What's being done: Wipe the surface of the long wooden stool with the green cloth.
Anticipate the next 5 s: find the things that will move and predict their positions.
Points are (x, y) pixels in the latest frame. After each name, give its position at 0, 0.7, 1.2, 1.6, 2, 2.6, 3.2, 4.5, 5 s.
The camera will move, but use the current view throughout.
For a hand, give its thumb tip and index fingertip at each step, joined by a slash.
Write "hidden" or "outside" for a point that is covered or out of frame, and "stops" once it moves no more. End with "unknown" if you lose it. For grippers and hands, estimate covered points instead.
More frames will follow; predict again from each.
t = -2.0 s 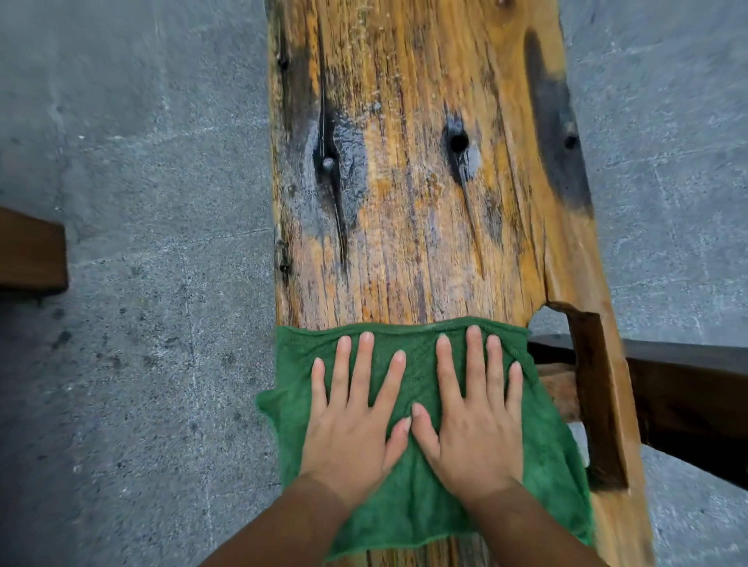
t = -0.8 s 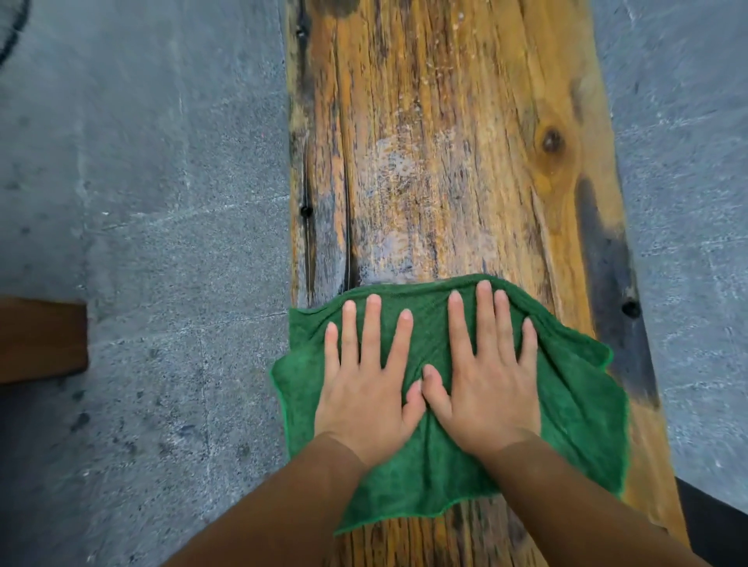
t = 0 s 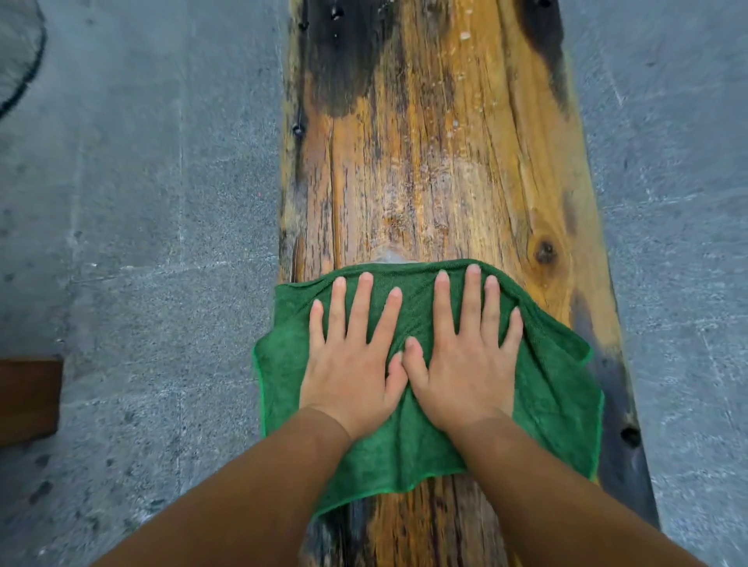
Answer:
green cloth: (421, 376) (405, 220) (403, 145) (402, 88) (399, 29) outside outside outside outside
left hand: (395, 355)/(389, 293) (384, 205)/(377, 150) (383, 128)/(374, 80) (382, 71)/(373, 25) (380, 10)/outside outside outside outside outside
right hand: (416, 340)/(452, 279) (402, 194)/(437, 141) (399, 123)/(431, 72) (398, 67)/(427, 19) (395, 0)/outside outside outside outside outside

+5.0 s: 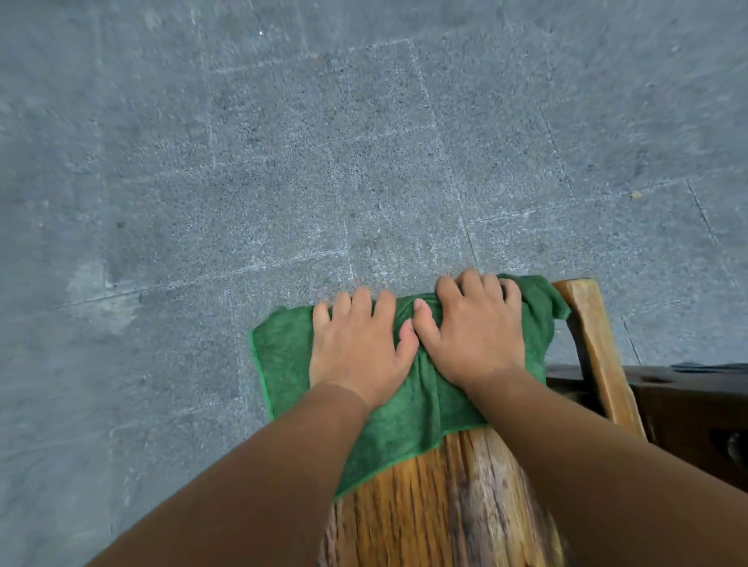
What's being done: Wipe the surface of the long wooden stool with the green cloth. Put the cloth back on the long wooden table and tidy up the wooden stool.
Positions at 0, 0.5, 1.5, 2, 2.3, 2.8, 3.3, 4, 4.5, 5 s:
green cloth: (409, 368) (436, 379) hidden hidden hidden hidden hidden hidden hidden hidden
right hand: (425, 302)/(448, 304) (428, 284)/(450, 315) unknown

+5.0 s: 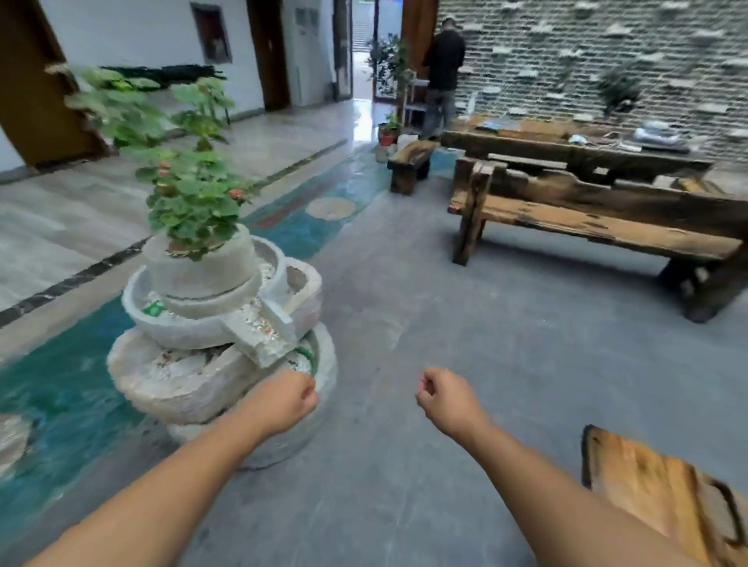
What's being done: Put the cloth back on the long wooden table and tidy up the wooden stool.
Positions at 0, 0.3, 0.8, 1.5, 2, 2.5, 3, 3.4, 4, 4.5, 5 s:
long wooden bench with backrest: (660, 497) (660, 497) (660, 497) (660, 497) (660, 497) (660, 497) (660, 497) (660, 497) outside outside outside
left hand: (312, 393)/(296, 406) (466, 349)/(450, 349) (575, 272)/(555, 263) outside outside outside outside outside outside outside outside
right hand: (423, 390)/(425, 400) (542, 381)/(540, 401) (637, 316)/(635, 318) outside outside outside outside outside outside outside outside

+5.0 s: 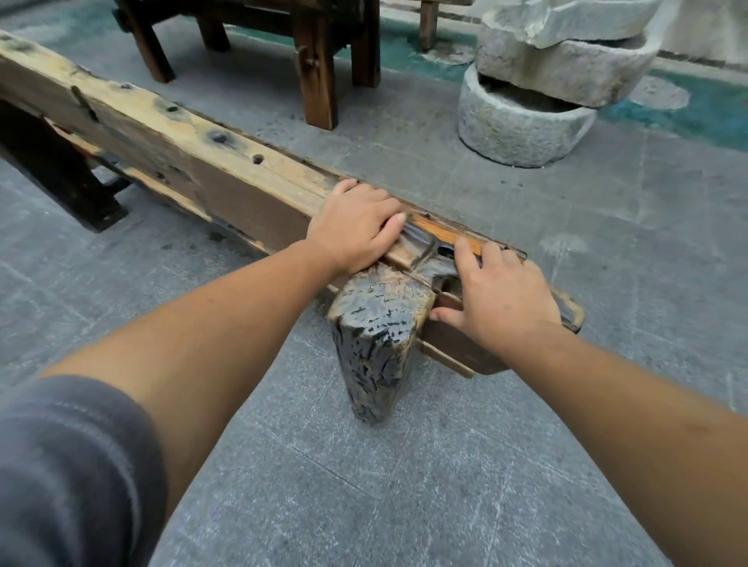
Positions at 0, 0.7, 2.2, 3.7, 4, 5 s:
long wooden bench with backrest: (240, 181) (307, 143) (253, 69) (126, 124) stops
left hand: (404, 212)/(399, 217) (434, 161)/(425, 162) (444, 166)/(440, 152) outside outside outside
right hand: (425, 310)/(464, 235) (468, 245)/(487, 176) (485, 212)/(491, 174) outside outside outside

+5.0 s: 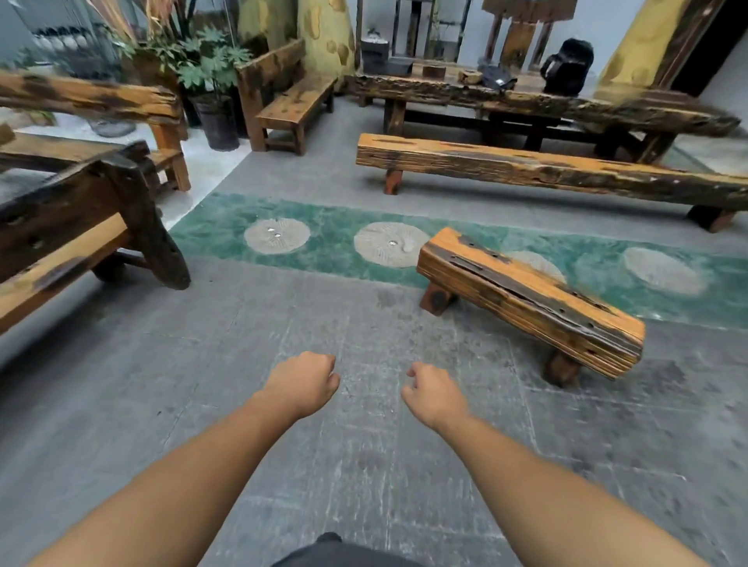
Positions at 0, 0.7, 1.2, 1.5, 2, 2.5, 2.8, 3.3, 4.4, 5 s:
short thick wooden stool: (528, 302) (528, 302) (528, 302) (528, 302) (528, 302) (528, 302) (528, 302) (502, 306) (500, 309) (507, 332)
left hand: (336, 369)/(323, 373) (366, 196)/(358, 200) (385, 152)/(380, 155) (416, 138)/(411, 141) (482, 142)/(480, 143) (521, 171)/(521, 175) (504, 204)/(505, 209) (470, 243)/(473, 254) (468, 246)/(467, 254) (452, 266)/(453, 272)
right hand: (408, 383)/(412, 374) (403, 214)/(407, 218) (425, 177)/(429, 182) (440, 174)/(443, 179) (483, 174)/(483, 181) (487, 189)/(484, 197) (473, 207)/(466, 212) (462, 236)/(451, 242) (444, 236)/(440, 239) (418, 255)/(419, 260)

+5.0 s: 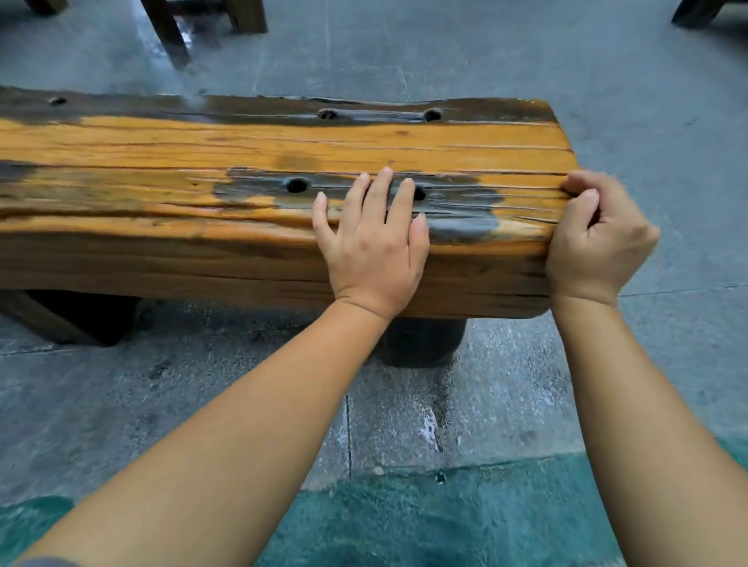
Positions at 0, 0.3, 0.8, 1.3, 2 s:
short thick wooden stool: (234, 181) (248, 166) (258, 160) (257, 157) (253, 164)
left hand: (412, 215)/(405, 187) (430, 183)/(421, 165) (439, 155)/(428, 140) (438, 152)/(429, 140) (475, 200)/(447, 141)
right hand: (595, 197)/(571, 179) (596, 158)/(573, 139) (590, 119)/(568, 111) (593, 118)/(567, 110) (502, 148)/(521, 131)

